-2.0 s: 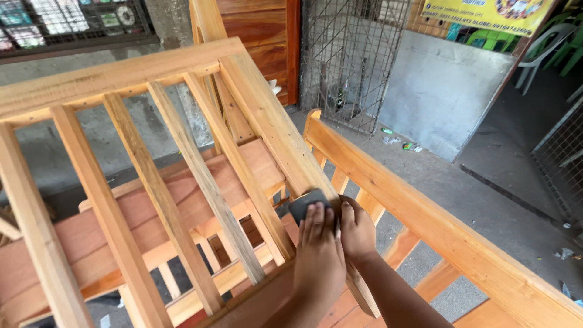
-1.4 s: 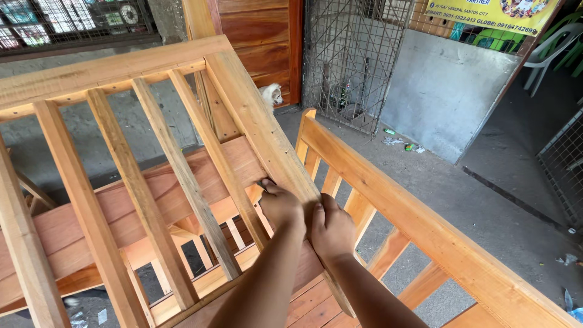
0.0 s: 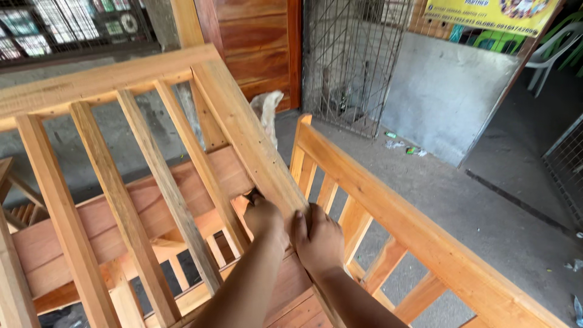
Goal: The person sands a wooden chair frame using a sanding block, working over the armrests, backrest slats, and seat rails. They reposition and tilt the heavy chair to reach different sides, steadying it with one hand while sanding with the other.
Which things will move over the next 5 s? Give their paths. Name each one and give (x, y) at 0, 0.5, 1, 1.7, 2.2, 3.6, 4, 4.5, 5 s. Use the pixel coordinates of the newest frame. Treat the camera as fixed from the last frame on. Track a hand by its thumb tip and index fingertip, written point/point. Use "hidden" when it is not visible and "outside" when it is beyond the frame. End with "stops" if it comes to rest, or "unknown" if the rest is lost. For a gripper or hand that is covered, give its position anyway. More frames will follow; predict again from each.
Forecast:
dark sanding block: (252, 196) (265, 208) (272, 207) (274, 214) (275, 215) (256, 198) (257, 197) (265, 207) (287, 196)
left hand: (257, 199)/(270, 196) (276, 206)/(277, 211) (295, 215)/(291, 219) (298, 223)/(283, 220) (291, 221)/(290, 223) (261, 201)/(273, 201) (261, 200)/(275, 200) (270, 205)/(278, 215) (301, 233)/(293, 199)
right hand: (300, 212)/(310, 205) (299, 215)/(310, 209) (301, 215)/(310, 208) (305, 211)/(310, 207) (304, 210)/(309, 207) (304, 212)/(311, 209) (305, 214)/(311, 212) (304, 213)/(311, 211) (318, 210)/(313, 209)

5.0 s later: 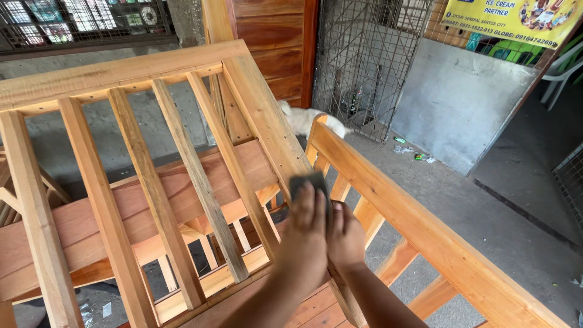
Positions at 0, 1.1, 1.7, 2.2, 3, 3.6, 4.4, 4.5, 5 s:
dark sanding block: (309, 190) (310, 164) (304, 173) (222, 140) (230, 40) (245, 108) (230, 90) (241, 108) (247, 111)
left hand: (320, 226)/(314, 192) (315, 191)/(319, 165) (305, 206)/(308, 196) (224, 167)/(225, 143) (247, 59)/(251, 43) (283, 129)/(260, 98) (246, 89)/(231, 79) (252, 104)/(239, 93) (268, 113)/(246, 96)
right hand: (337, 205)/(330, 205) (347, 208)/(336, 211) (344, 207)/(353, 187) (302, 202)/(324, 175) (280, 164)/(309, 143) (296, 162)/(311, 146) stops

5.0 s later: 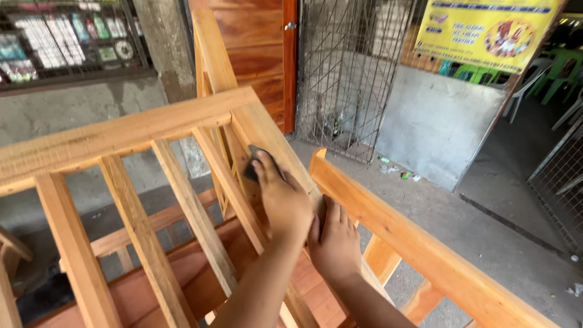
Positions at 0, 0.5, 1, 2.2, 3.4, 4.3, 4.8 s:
dark sanding block: (259, 165) (263, 164) (235, 157) (310, 203) (278, 223) (285, 236) (272, 219)
left hand: (284, 165)/(256, 148) (294, 183)/(269, 151) (256, 184)/(251, 166) (224, 199)/(227, 192) (212, 220)/(201, 195) stops
right hand: (313, 217)/(329, 198) (317, 215)/(329, 198) (317, 214)/(327, 196) (310, 236)/(308, 199) (293, 262)/(271, 229) (293, 270)/(280, 246) (276, 257)/(269, 226)

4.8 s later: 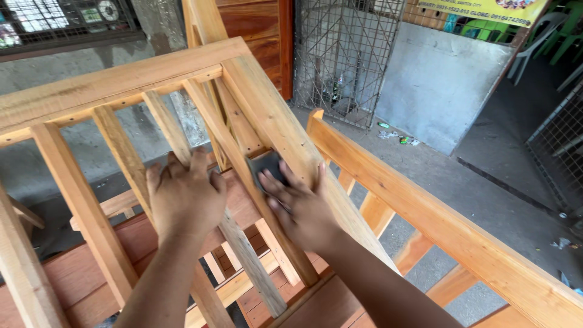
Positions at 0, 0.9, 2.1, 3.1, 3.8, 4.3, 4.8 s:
dark sanding block: (268, 171) (260, 157) (263, 161) (283, 193) (252, 144) (296, 203) (227, 170)
left hand: (214, 171)/(198, 150) (213, 175)/(197, 153) (216, 170)/(198, 153) (209, 169)/(198, 149) (171, 189)/(134, 153) (176, 210)/(134, 184) (180, 213)/(138, 184)
right hand: (273, 207)/(265, 178) (272, 192)/(263, 166) (271, 197)/(266, 175) (292, 227)/(283, 201) (244, 160)/(239, 138) (310, 228)/(298, 204) (226, 203)/(220, 177)

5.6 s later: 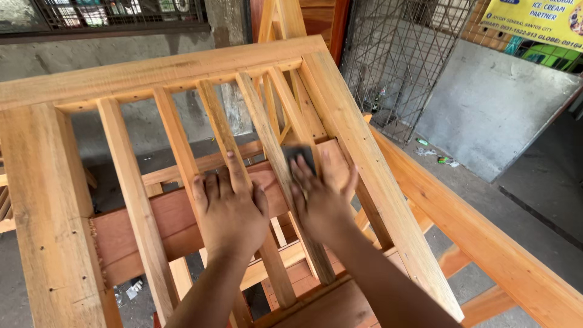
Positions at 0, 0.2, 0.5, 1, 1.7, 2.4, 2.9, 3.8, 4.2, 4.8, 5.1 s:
dark sanding block: (300, 160) (308, 185) (297, 156) (293, 149) (308, 183) (305, 165) (295, 151) (298, 157) (307, 180) (293, 147) (308, 183)
right hand: (296, 192)/(295, 165) (306, 214)/(304, 184) (296, 186)/(290, 160) (294, 177)/(288, 159) (310, 210)/(302, 186) (304, 189)/(299, 165) (294, 174)/(290, 152) (298, 182)/(297, 159) (309, 209)/(302, 187) (295, 174)/(291, 153) (308, 207)/(301, 182)

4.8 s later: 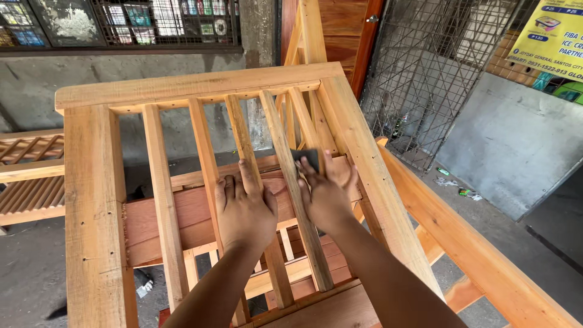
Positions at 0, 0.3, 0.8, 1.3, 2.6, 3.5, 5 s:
dark sanding block: (305, 161) (316, 196) (316, 191) (314, 179) (315, 189) (308, 167) (307, 165)
right hand: (304, 186)/(303, 167) (314, 219)/(310, 195) (312, 215)/(310, 189) (310, 201)/(310, 180) (313, 218)/(310, 196) (306, 192)/(303, 173) (305, 190)/(304, 170)

